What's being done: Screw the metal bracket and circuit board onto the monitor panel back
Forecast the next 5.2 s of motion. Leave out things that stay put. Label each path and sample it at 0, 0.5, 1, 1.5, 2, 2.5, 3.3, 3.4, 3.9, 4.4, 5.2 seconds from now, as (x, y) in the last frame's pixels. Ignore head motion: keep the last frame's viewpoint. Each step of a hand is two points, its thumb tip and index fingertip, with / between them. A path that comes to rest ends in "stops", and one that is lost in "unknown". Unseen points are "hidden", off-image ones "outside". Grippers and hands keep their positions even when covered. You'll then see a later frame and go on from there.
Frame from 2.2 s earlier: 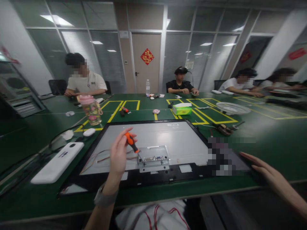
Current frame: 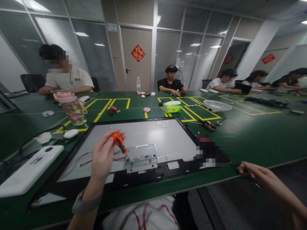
left hand: (113, 137)/(118, 132) (114, 137)/(120, 131) (117, 138)/(120, 131) (115, 138)/(121, 132) (119, 140)/(119, 134) (123, 141)/(121, 135) (120, 141)/(121, 135) (116, 138)/(121, 132) (114, 138)/(121, 129) (123, 141)/(122, 133) (125, 142)/(123, 136)

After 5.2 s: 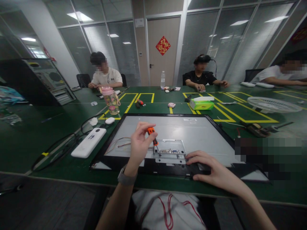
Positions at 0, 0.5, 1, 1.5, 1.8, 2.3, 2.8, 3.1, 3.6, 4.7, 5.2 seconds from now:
orange and black screwdriver: (153, 137) (154, 135) (161, 132) (171, 137) (170, 137) (171, 137) (181, 139) (177, 137) stops
left hand: (157, 133)/(155, 127) (150, 129)/(154, 120) (162, 126)/(155, 120) (174, 135)/(169, 128) (174, 135)/(168, 128) (175, 136)/(170, 128) (180, 135)/(190, 132) (183, 132)/(184, 127) (174, 127)/(177, 124) (178, 133)/(181, 126) (172, 130)/(178, 123)

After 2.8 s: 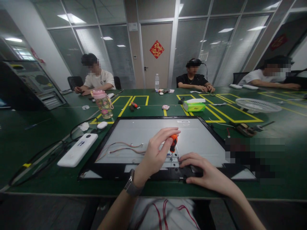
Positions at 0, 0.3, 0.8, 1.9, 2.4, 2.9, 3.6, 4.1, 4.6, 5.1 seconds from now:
orange and black screwdriver: (173, 143) (169, 140) (166, 139) (167, 142) stops
left hand: (171, 139)/(181, 135) (174, 135)/(176, 130) (166, 131)/(169, 127) (170, 137)/(173, 129) (164, 133)/(169, 126) (164, 133)/(170, 126) (163, 135)/(172, 128) (169, 137)/(172, 131) (171, 137)/(173, 132) (166, 134)/(172, 129)

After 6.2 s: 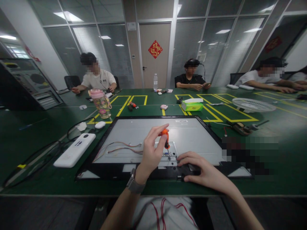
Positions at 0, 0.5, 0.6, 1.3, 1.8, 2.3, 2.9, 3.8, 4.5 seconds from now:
left hand: (165, 136)/(169, 127) (170, 139)/(170, 130) (168, 138)/(170, 129) (169, 138)/(170, 131) (164, 137)/(168, 129) (160, 136)/(168, 128) (165, 137)/(168, 135) (164, 137)/(170, 130) (166, 137)/(170, 131)

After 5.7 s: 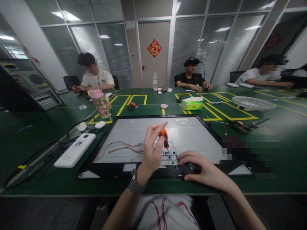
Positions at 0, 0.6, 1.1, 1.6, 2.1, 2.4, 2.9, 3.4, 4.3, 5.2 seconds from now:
left hand: (161, 135)/(167, 124) (167, 137)/(169, 128) (164, 137)/(169, 125) (163, 135)/(169, 126) (165, 136)/(168, 129) (164, 136)/(169, 129) (165, 137)/(171, 128) (167, 138)/(169, 129) (163, 137)/(168, 124) (166, 138)/(171, 127)

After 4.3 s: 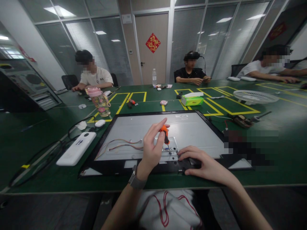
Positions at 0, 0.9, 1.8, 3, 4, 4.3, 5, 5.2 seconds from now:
orange and black screwdriver: (166, 135) (167, 137) (165, 136) (165, 134) (143, 130) (144, 131) stops
left hand: (163, 133)/(168, 120) (166, 134)/(170, 123) (165, 134)/(167, 123) (163, 132)/(167, 121) (146, 127)/(136, 118) (147, 129)/(138, 121) (148, 130)/(140, 122) (149, 130)/(142, 122)

